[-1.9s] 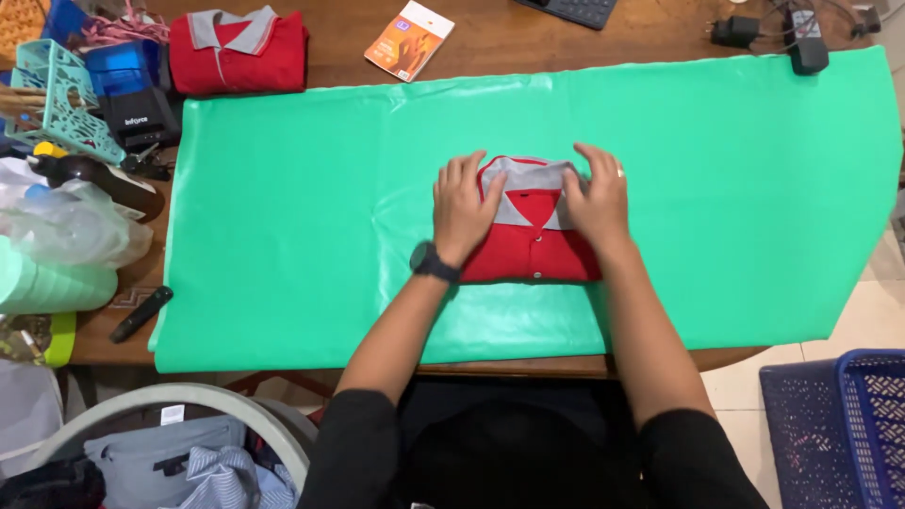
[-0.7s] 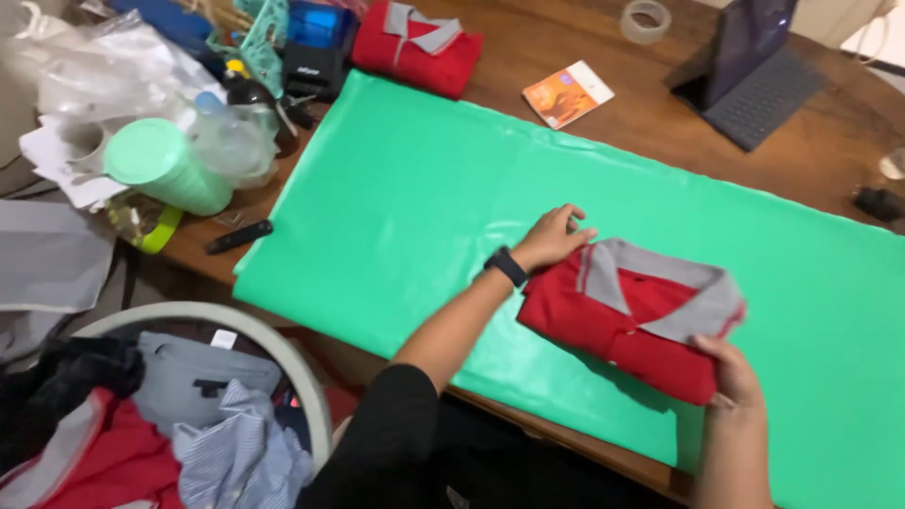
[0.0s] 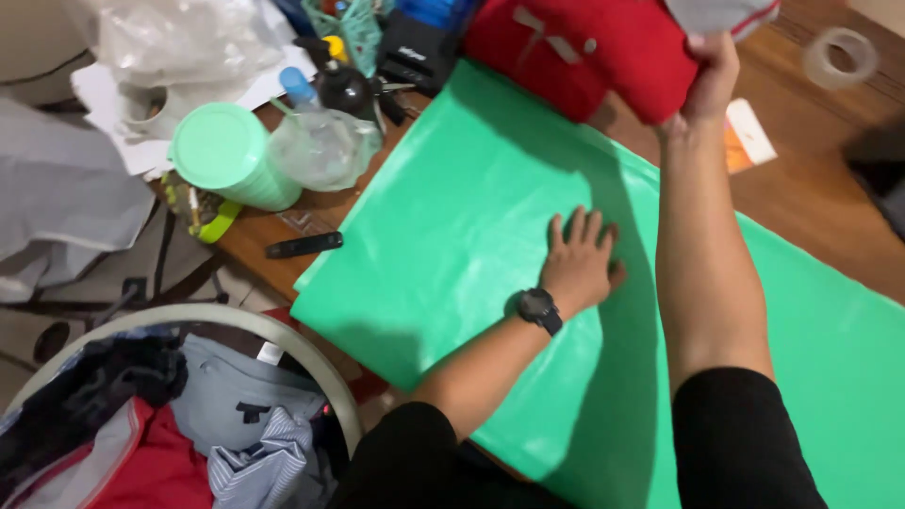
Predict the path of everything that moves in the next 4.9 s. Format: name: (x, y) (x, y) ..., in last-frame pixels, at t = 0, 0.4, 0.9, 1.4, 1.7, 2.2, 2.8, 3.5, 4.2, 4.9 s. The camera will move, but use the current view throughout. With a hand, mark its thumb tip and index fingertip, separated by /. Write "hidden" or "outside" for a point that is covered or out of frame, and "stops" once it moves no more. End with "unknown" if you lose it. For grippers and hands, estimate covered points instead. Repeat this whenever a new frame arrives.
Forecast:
folded red polo shirt with grey collar: (643, 40) (554, 45) (541, 26) stops
red long-sleeved polo shirt with grey collar and cuffs: (141, 467) (141, 467) (141, 467) (141, 467) (141, 467) (141, 467) outside (587, 405) (704, 464) (684, 472)
left hand: (618, 264)/(611, 226) (617, 259)/(610, 224) (614, 279)/(629, 255) (624, 270)/(632, 255) (606, 326)/(623, 311) (303, 492)/(297, 481) (34, 498)/(34, 484) outside (541, 302)/(541, 270) outside
right hand: (683, 50)/(680, 7) (609, 55)/(624, 54) (796, 369)/(808, 364) (814, 410)/(846, 402) (807, 405)/(843, 393) (418, 415)/(408, 410) (326, 479)/(322, 474) (540, 411)/(581, 373) outside/(864, 466) outside

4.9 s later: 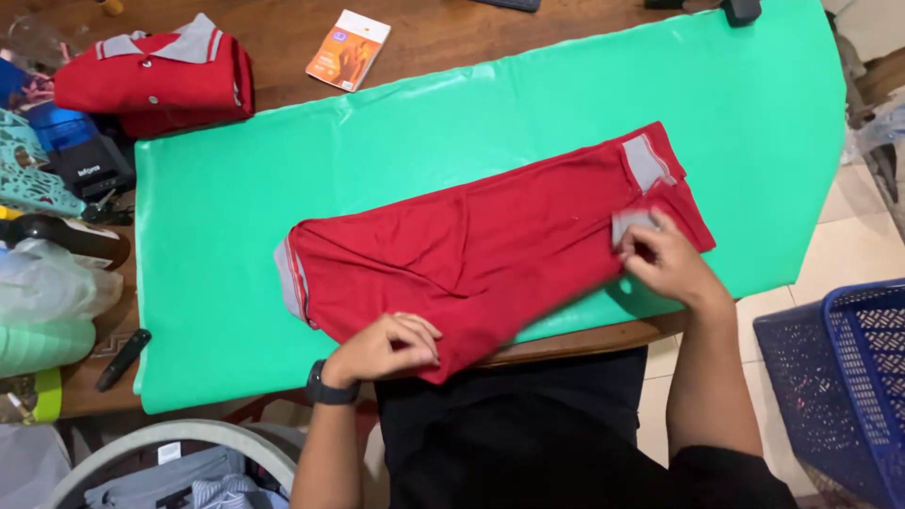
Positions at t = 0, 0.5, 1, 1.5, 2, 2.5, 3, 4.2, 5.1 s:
red long-sleeved polo shirt with grey collar and cuffs: (488, 257) (483, 276) (483, 241) (483, 249) (480, 185) (492, 191) (506, 190) stops
left hand: (434, 347)/(430, 353) (406, 234)/(397, 228) (360, 190)/(360, 188) (331, 146)/(337, 152) outside (347, 246)/(325, 268) (379, 286)/(395, 270) (344, 352)/(360, 344) (341, 276)/(323, 292)
right hand: (616, 254)/(623, 251) (642, 195)/(651, 170) (612, 114)/(646, 63) (664, 138)/(659, 130) (668, 33)/(665, 26) (637, 220)/(648, 167) (711, 264)/(711, 252) (717, 243)/(722, 252) (706, 243)/(728, 269)

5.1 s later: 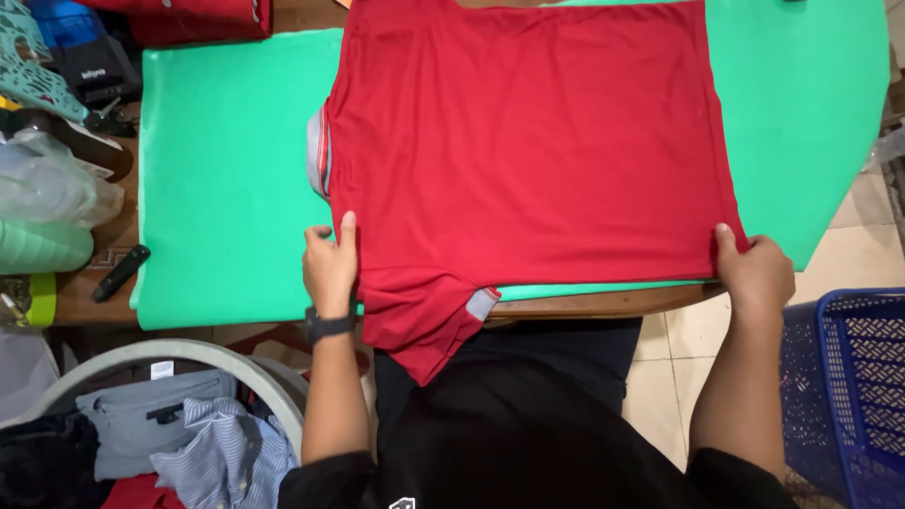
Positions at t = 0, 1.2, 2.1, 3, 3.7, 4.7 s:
red long-sleeved polo shirt with grey collar and cuffs: (523, 156) (531, 163) (531, 166) (531, 184) (527, 187) (528, 173)
left hand: (349, 218)/(329, 235) (392, 30)/(365, 8) (351, 98)/(355, 89) (377, 125)/(364, 152) (360, 143)/(332, 133) (404, 118)/(400, 121)
right hand: (724, 227)/(740, 256) (659, 26)/(669, 10) (699, 122)/(694, 106) (634, 127)/(649, 100) (695, 120)/(694, 107) (505, 272)/(487, 223)

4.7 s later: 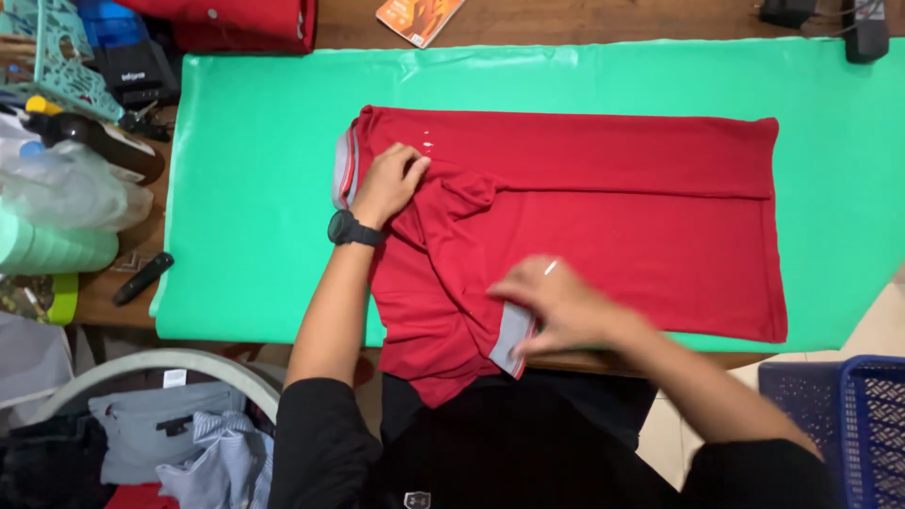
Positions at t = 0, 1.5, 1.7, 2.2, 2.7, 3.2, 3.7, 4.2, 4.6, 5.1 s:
red long-sleeved polo shirt with grey collar and cuffs: (552, 229) (540, 242) (539, 235) (529, 233) (528, 221) (541, 220) (538, 214) (543, 213) (537, 185) (540, 175)
left hand: (427, 157)/(423, 158) (405, 212)/(419, 191) (393, 192)/(408, 182) (412, 139)/(409, 147) (478, 189)/(474, 153) (401, 108)/(396, 103) (400, 305)/(371, 321) (388, 329)/(391, 327) (354, 182)/(367, 176) (426, 312)/(397, 305)
right hand: (518, 332)/(504, 279) (763, 318)/(755, 303) (745, 271)/(747, 263) (742, 155)/(742, 161) (728, 139)/(738, 125) (729, 132)/(738, 124) (728, 286)/(753, 297) (777, 297)/(793, 283) (829, 187)/(781, 184) (721, 200)/(729, 169)

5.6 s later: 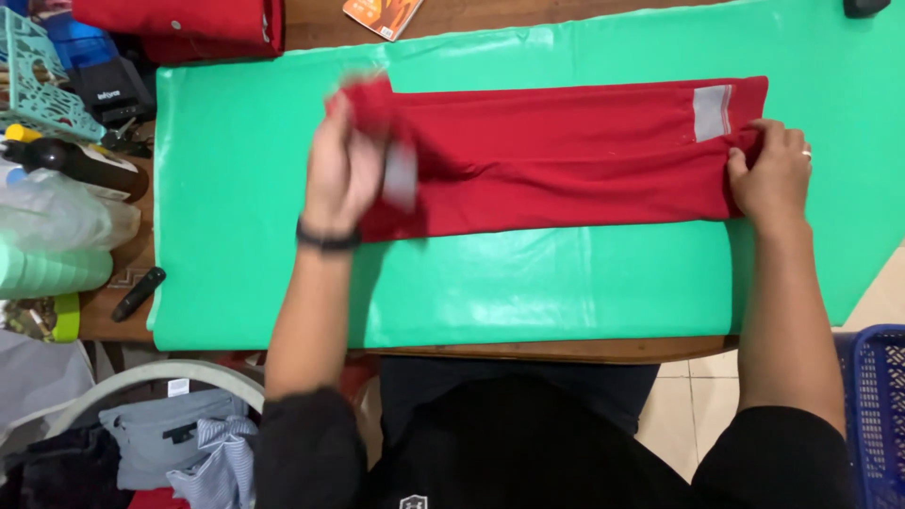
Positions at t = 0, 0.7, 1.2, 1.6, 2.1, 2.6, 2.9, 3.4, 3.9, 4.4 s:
red long-sleeved polo shirt with grey collar and cuffs: (544, 158) (548, 164) (536, 199) (544, 195) (517, 194) (529, 196) (529, 194) (534, 196) stops
left hand: (332, 112)/(350, 102) (346, 210)/(338, 217) (453, 227)/(439, 204) (456, 229)/(442, 185) (474, 218)/(445, 175) (467, 212)/(432, 173) (461, 211)/(429, 190) (459, 223)/(458, 212) (496, 235)/(495, 190) (499, 234)/(497, 189)
right hand: (734, 151)/(755, 121) (764, 157)/(788, 163) (546, 43)/(562, 50) (434, 5)/(455, 3) unknown

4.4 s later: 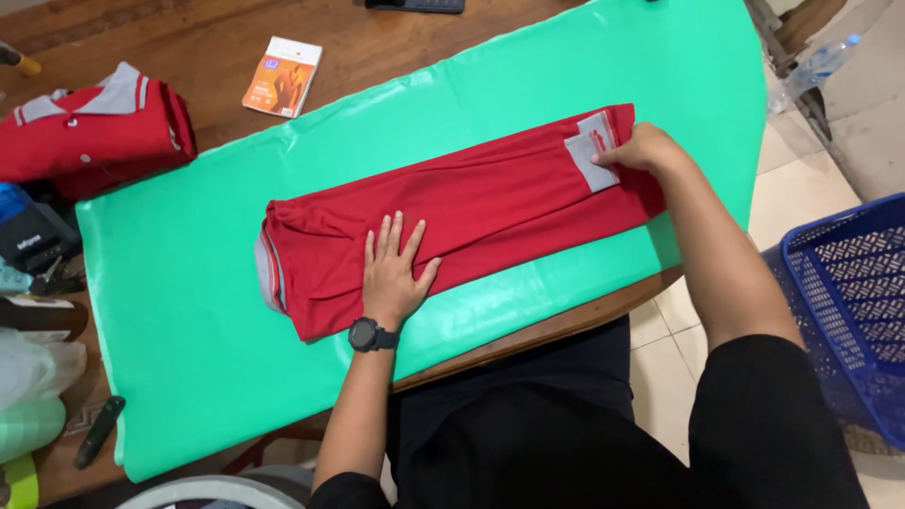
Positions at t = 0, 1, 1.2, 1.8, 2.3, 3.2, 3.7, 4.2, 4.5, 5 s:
red long-sleeved polo shirt with grey collar and cuffs: (464, 223) (430, 231) (421, 233) (424, 239) (386, 245) (349, 219) (439, 236) (419, 193) (447, 259) (449, 220)
left hand: (440, 262)/(425, 223) (458, 247)/(437, 227) (497, 190)/(470, 183) (534, 185)/(521, 177) (412, 227)/(374, 214) (305, 235)/(342, 209) (409, 229)/(391, 227) (385, 215)/(363, 183) (408, 291)/(405, 255) (393, 249)/(400, 252)
right hand: (594, 167)/(627, 150) (541, 166)/(544, 142) (542, 172)/(549, 150) (533, 179)/(558, 174) (484, 215)/(476, 209) (405, 272)/(370, 248) (475, 262)/(467, 242) (453, 184)/(451, 166) (497, 255)/(487, 231) (499, 205)/(493, 198)

